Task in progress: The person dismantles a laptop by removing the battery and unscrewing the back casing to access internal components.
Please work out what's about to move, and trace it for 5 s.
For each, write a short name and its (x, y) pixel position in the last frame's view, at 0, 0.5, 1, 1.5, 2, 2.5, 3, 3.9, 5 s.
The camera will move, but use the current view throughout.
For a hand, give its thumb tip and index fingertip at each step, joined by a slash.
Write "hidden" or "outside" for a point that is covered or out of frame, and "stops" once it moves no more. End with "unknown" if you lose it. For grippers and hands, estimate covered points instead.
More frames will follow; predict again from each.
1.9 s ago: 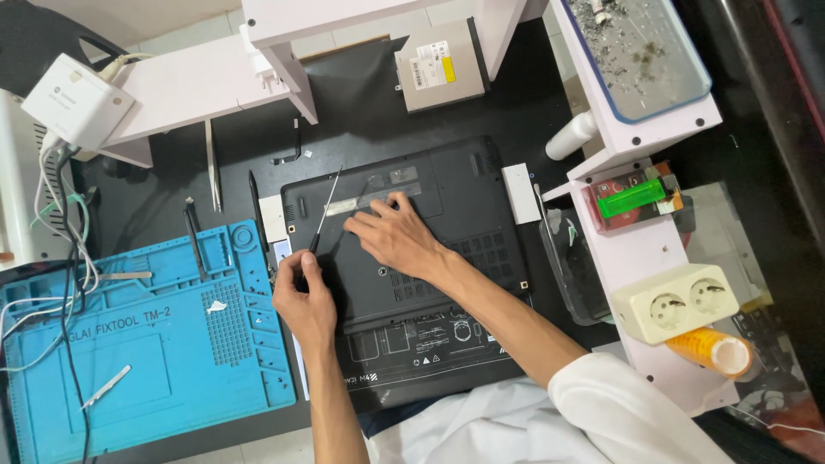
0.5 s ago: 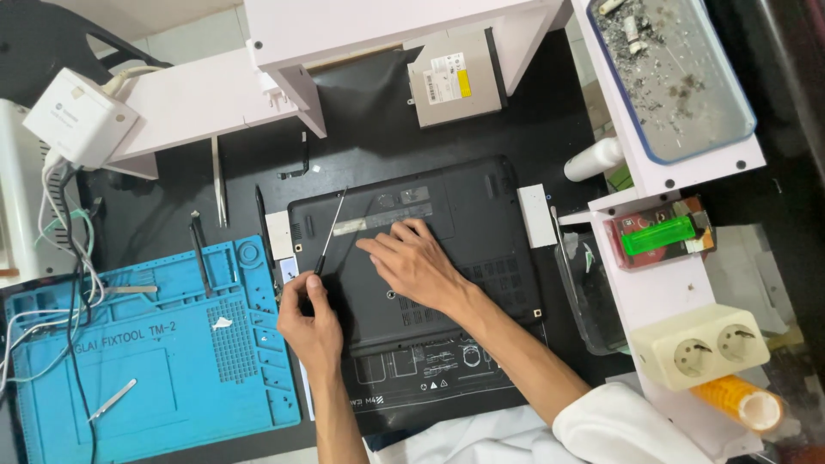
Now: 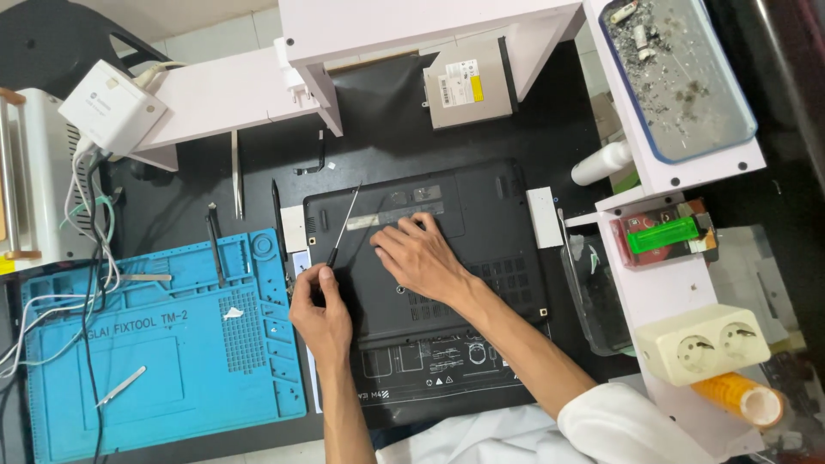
black-handled screwdriver: (334, 253) (336, 247) (336, 249) (332, 253) (333, 254) (330, 255) (332, 254) (304, 298) (297, 310)
left hand: (325, 270)/(326, 268) (325, 268)/(326, 268) (325, 269)/(324, 267) (325, 271)/(325, 270) (324, 273)/(324, 271) (323, 271)/(323, 270) (324, 272)/(325, 269) (306, 303)/(301, 310) (243, 269)/(218, 265)
right hand: (380, 253)/(378, 246) (378, 256)/(379, 249) (387, 260)/(377, 248) (381, 257)/(373, 246) (379, 250)/(373, 240) (384, 237)/(368, 217) (374, 247)/(369, 227) (376, 262)/(375, 243) (401, 265)/(389, 224)

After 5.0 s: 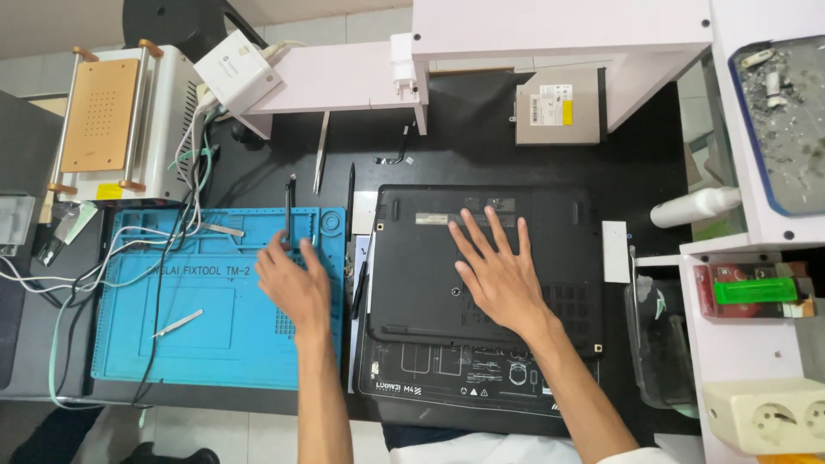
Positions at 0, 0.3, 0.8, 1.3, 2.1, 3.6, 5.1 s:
black pry tool: (289, 213) (276, 211) (403, 253) (422, 233) (419, 228) (420, 225) (398, 219)
black laptop access cover: (554, 245) (554, 245) (554, 245) (554, 245) (554, 245) (533, 240) (547, 234)
left hand: (306, 242)/(284, 233) (274, 228)/(268, 231) (387, 244)/(387, 247) (416, 219)/(413, 224) (406, 195)/(407, 218) (403, 199)/(411, 218) (393, 206)/(405, 218)
right hand: (459, 265)/(454, 223) (464, 257)/(456, 220) (476, 268)/(475, 227) (473, 267)/(474, 227) (465, 283)/(471, 237) (447, 279)/(470, 242) (550, 264)/(545, 228)

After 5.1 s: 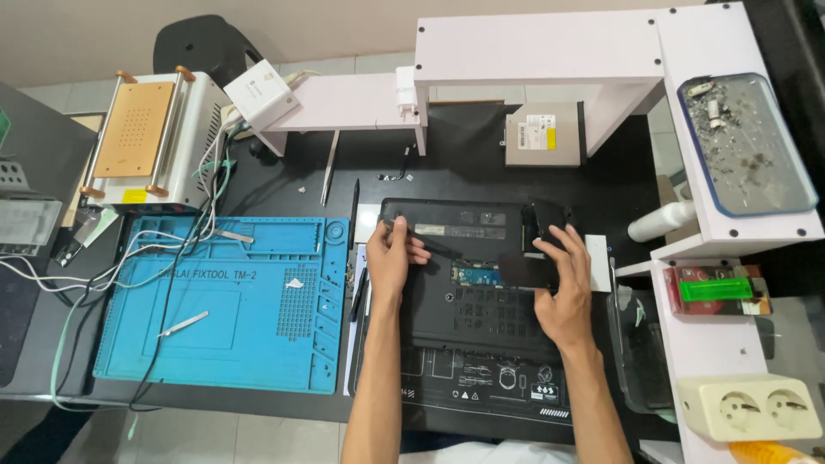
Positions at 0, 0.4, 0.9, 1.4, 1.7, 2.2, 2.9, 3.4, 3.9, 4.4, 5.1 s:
black pry tool: (404, 232) (333, 238) stops
black laptop access cover: (540, 251) (549, 253) (568, 244) (505, 280) (492, 278) (487, 271) (529, 155) (546, 154) stops
left hand: (400, 219)/(410, 232) (321, 251)/(321, 244) (329, 254)/(319, 241) (429, 288)/(469, 276) (445, 305)/(463, 286) (420, 282)/(437, 275) (469, 171)/(456, 151) (477, 182)/(468, 157) (453, 289)/(452, 252) (469, 311)/(471, 284) (509, 307)/(470, 287)
right hand: (542, 277)/(537, 243) (551, 280)/(557, 235) (566, 261)/(576, 233) (536, 302)/(517, 251) (525, 295)/(489, 262) (528, 277)/(523, 253) (567, 179)/(575, 158) (581, 198)/(598, 172) (570, 266)/(578, 235) (519, 309)/(527, 289) (536, 309)/(544, 298)

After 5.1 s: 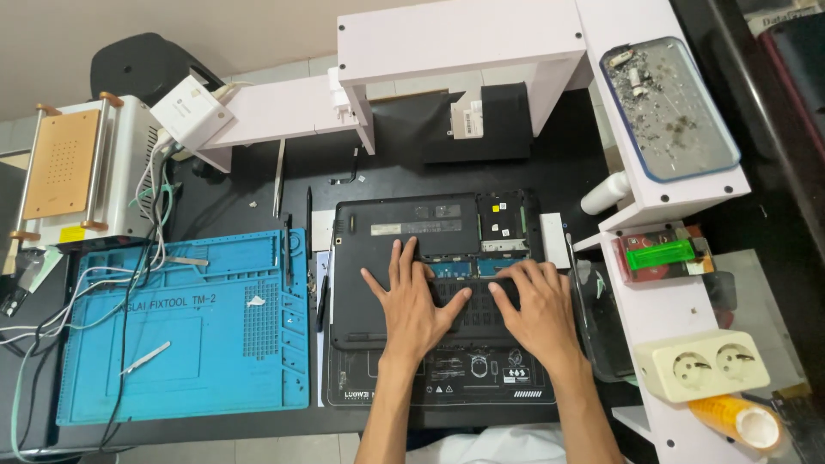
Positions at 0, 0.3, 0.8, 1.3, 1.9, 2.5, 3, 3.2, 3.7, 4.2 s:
left hand: (468, 293)/(429, 279) (452, 292)/(426, 281) (453, 364)/(450, 278) (457, 361)/(449, 279) (470, 362)/(458, 274) (482, 341)/(451, 272) (463, 288)/(441, 268) (453, 283)/(441, 261) (446, 264)/(431, 225) (447, 264)/(431, 227)
right hand: (494, 291)/(500, 279) (489, 299)/(501, 278) (504, 360)/(477, 272) (504, 360)/(476, 279) (529, 301)/(541, 274) (537, 293)/(551, 266) (472, 284)/(481, 272) (476, 277)/(478, 269) (487, 264)/(487, 252) (487, 261)/(488, 251)

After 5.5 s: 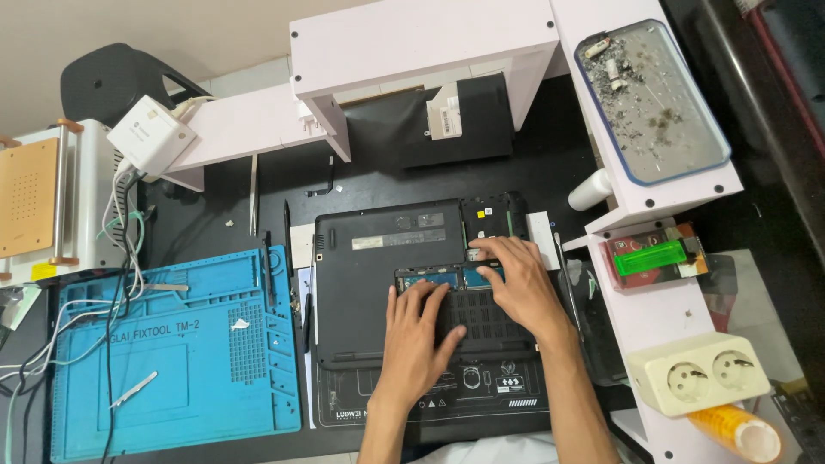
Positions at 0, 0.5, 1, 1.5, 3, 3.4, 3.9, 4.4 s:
left hand: (458, 322)/(442, 285) (454, 369)/(440, 281) (455, 368)/(442, 284) (456, 369)/(442, 286) (462, 369)/(440, 279) (460, 313)/(432, 267) (461, 298)/(433, 280) (442, 299)/(425, 273)
right hand: (481, 270)/(475, 247) (480, 371)/(459, 278) (482, 367)/(454, 275) (470, 330)/(473, 255) (500, 245)/(515, 207) (475, 269)/(469, 242) (479, 266)/(472, 258) (475, 268)/(475, 256)

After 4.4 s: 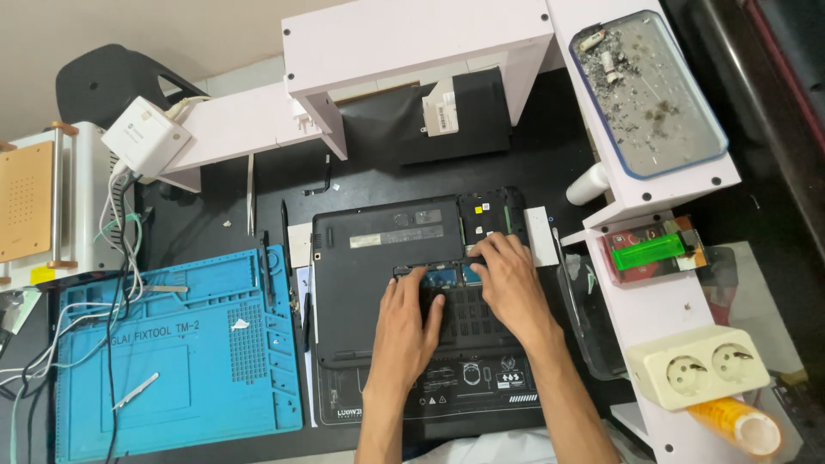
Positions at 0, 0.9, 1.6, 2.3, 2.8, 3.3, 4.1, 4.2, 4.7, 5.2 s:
left hand: (440, 297)/(423, 271) (446, 343)/(427, 277) (432, 371)/(426, 286) (434, 368)/(423, 277) (434, 372)/(428, 279) (435, 371)/(426, 271) (445, 374)/(417, 284) (449, 368)/(416, 289) (373, 314)/(347, 284) (349, 306)/(312, 287)
right hand: (474, 266)/(474, 253) (471, 379)/(459, 280) (480, 362)/(445, 281) (488, 354)/(447, 270) (487, 363)/(447, 272) (490, 364)/(448, 273) (480, 367)/(455, 279) (480, 360)/(464, 281) (510, 285)/(533, 250) (518, 276)/(535, 248)

